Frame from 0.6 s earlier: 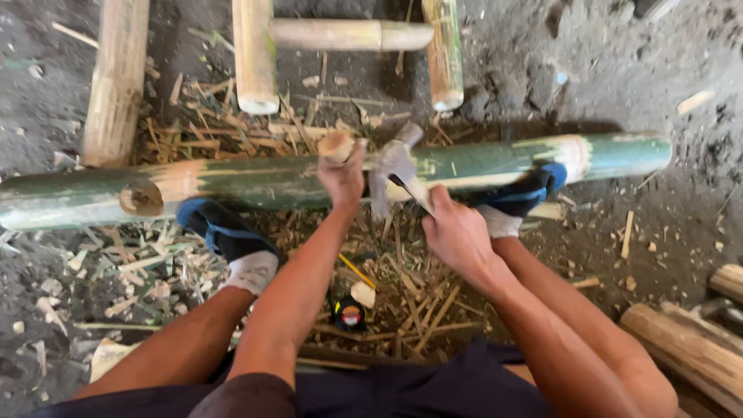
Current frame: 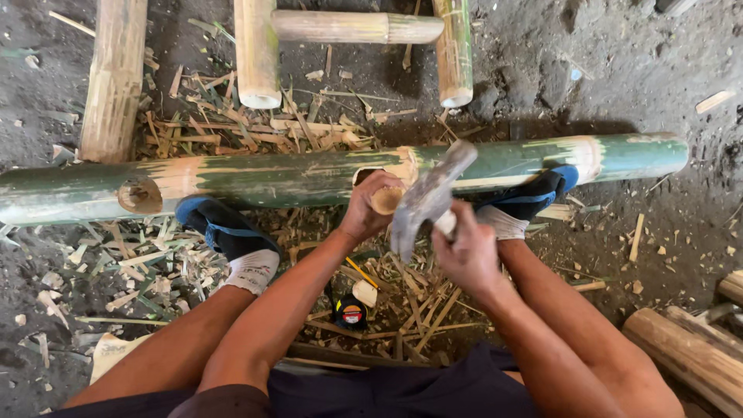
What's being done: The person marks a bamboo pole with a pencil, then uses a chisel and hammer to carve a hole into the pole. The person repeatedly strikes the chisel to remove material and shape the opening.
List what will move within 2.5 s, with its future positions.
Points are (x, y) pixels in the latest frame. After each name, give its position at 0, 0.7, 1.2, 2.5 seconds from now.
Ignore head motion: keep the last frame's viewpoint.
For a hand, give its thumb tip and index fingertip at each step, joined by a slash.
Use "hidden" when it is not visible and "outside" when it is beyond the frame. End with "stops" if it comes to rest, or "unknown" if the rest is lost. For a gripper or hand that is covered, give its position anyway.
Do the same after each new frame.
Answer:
claw hammer: (437, 209) (407, 237) (455, 258) (445, 337)
wooden-handled chisel: (382, 197) (382, 208) (398, 209) (380, 225)
left hand: (404, 210)/(400, 192) (401, 227)/(404, 205) (420, 226)/(433, 225) (392, 251)/(398, 234)
right hand: (440, 231)/(446, 212) (426, 257)/(425, 239) (440, 265)/(443, 259) (419, 299)/(432, 291)

